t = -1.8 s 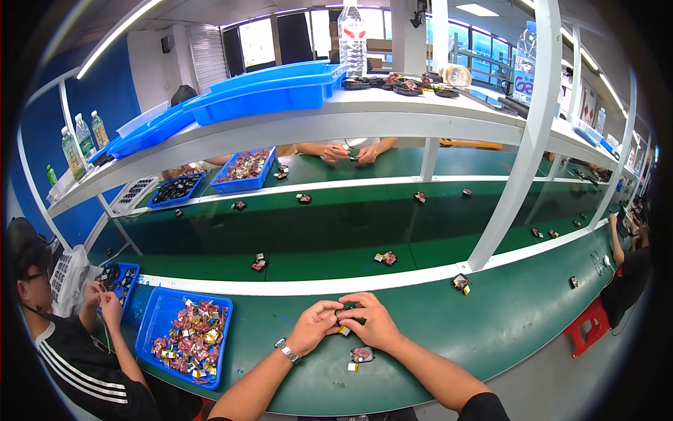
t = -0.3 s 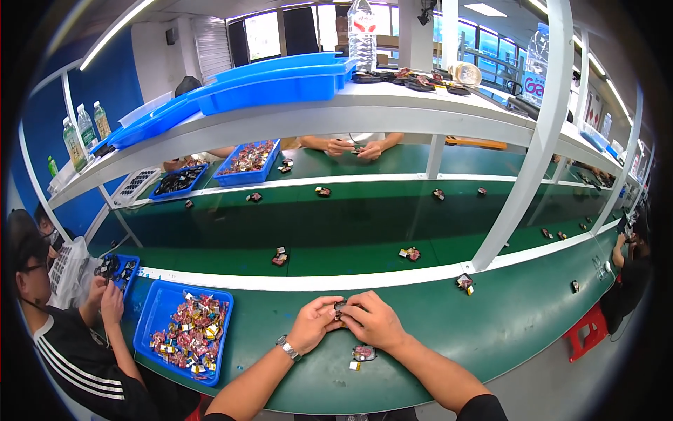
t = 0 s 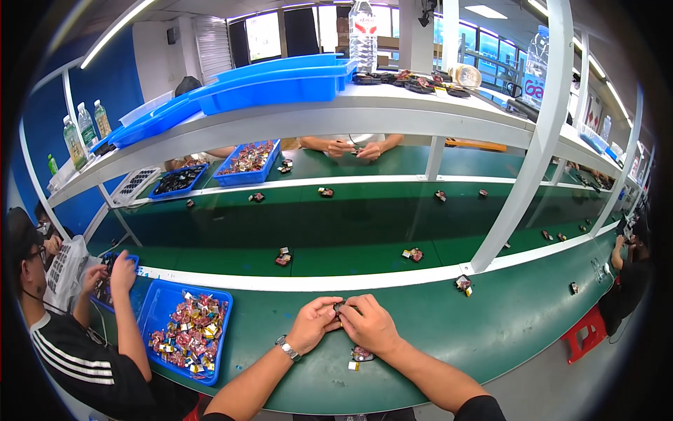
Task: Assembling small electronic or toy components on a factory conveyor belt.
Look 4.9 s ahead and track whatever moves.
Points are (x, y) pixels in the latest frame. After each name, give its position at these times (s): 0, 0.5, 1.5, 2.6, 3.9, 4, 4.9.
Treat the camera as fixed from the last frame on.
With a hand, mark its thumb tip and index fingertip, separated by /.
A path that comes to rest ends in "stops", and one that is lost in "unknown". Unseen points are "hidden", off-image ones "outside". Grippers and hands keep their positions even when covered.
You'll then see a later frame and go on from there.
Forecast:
black casing with red circuit board and battery: (340, 309) (340, 311) (339, 310) (456, 282) stops
black casing with red circuit board and battery: (415, 255) (415, 255) (415, 255) (414, 266) (329, 308) (330, 308) (347, 304)
right hand: (345, 316)/(344, 311) (348, 317)/(346, 311) (336, 320)/(338, 308) (391, 272)/(395, 247) (347, 318)/(346, 314) (347, 318)/(346, 314) (342, 317)/(338, 311)

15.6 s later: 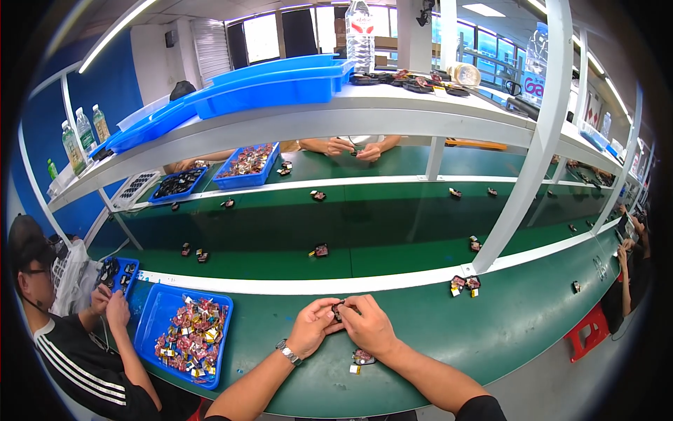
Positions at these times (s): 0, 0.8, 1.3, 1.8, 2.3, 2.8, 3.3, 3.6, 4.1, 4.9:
black casing with red circuit board and battery: (338, 312) (336, 313) (338, 313) (342, 311) (337, 310) (330, 313) (341, 314) (373, 299) (431, 267) (417, 270)
black casing with red circuit board and battery: (321, 250) (321, 250) (321, 250) (321, 250) (321, 250) (321, 250) (321, 250) (321, 250) (321, 250) (380, 257)
left hand: (333, 312)/(337, 301) (331, 312)/(337, 301) (331, 311)/(336, 301) (328, 311)/(334, 300) (329, 310)/(334, 298) (326, 310)/(332, 301) (317, 307)/(323, 296) (327, 308)/(318, 286) (314, 292)/(319, 288) (313, 290)/(318, 287)
right hand: (346, 316)/(342, 309) (348, 315)/(343, 307) (347, 316)/(340, 309) (341, 316)/(339, 305) (338, 321)/(337, 305) (335, 322)/(334, 308) (332, 321)/(330, 305) (356, 294)/(356, 283) (404, 254)/(417, 239) (384, 251)/(397, 234)

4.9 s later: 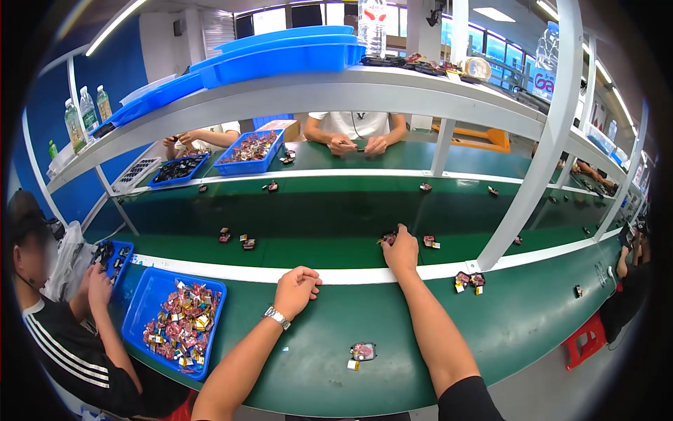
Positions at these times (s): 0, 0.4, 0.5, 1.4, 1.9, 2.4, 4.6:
black casing with red circuit board and battery: (389, 239) (341, 296) (331, 316) (335, 312) (343, 310) (348, 308) (342, 307)
left hand: (312, 280)/(317, 277) (328, 283)/(341, 289) (333, 292)/(347, 295) (338, 312)/(344, 297) (333, 305)/(342, 295) stops
right hand: (387, 244)/(401, 226) (358, 299)/(357, 261) (353, 315)/(344, 276) (348, 312)/(346, 307) (345, 314)/(343, 308) (343, 314)/(339, 306) (347, 310)/(345, 303)

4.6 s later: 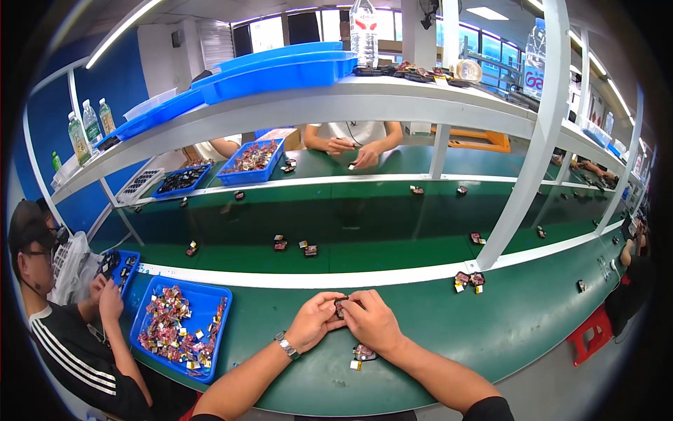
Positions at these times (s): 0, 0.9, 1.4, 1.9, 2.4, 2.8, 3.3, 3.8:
black casing with red circuit board and battery: (341, 307) (381, 265) (399, 245) (418, 243) stops
black casing with red circuit board and battery: (580, 285) (580, 285) (580, 285) (574, 282) (500, 318) (384, 342) (356, 355) (356, 355)
black casing with red circuit board and battery: (365, 353) (365, 353) (365, 353) (365, 353) (365, 353) (366, 350) (331, 368) (331, 368)
black casing with red circuit board and battery: (310, 250) (310, 250) (310, 250) (310, 250) (310, 250) (310, 250) (310, 250) (348, 285)
left hand: (335, 306)/(341, 297) (329, 302)/(334, 294) (324, 304)/(328, 293) (328, 322)/(332, 318) (349, 323)/(353, 320) (365, 353)/(369, 335) (337, 301)/(338, 297) (326, 280)/(336, 279)
right hand: (347, 312)/(346, 305) (334, 318)/(336, 302) (391, 251)/(397, 245) (569, 288)/(580, 280) (504, 327)/(502, 321) (397, 354)/(388, 345) (363, 267)/(379, 252) (354, 292)/(354, 271)

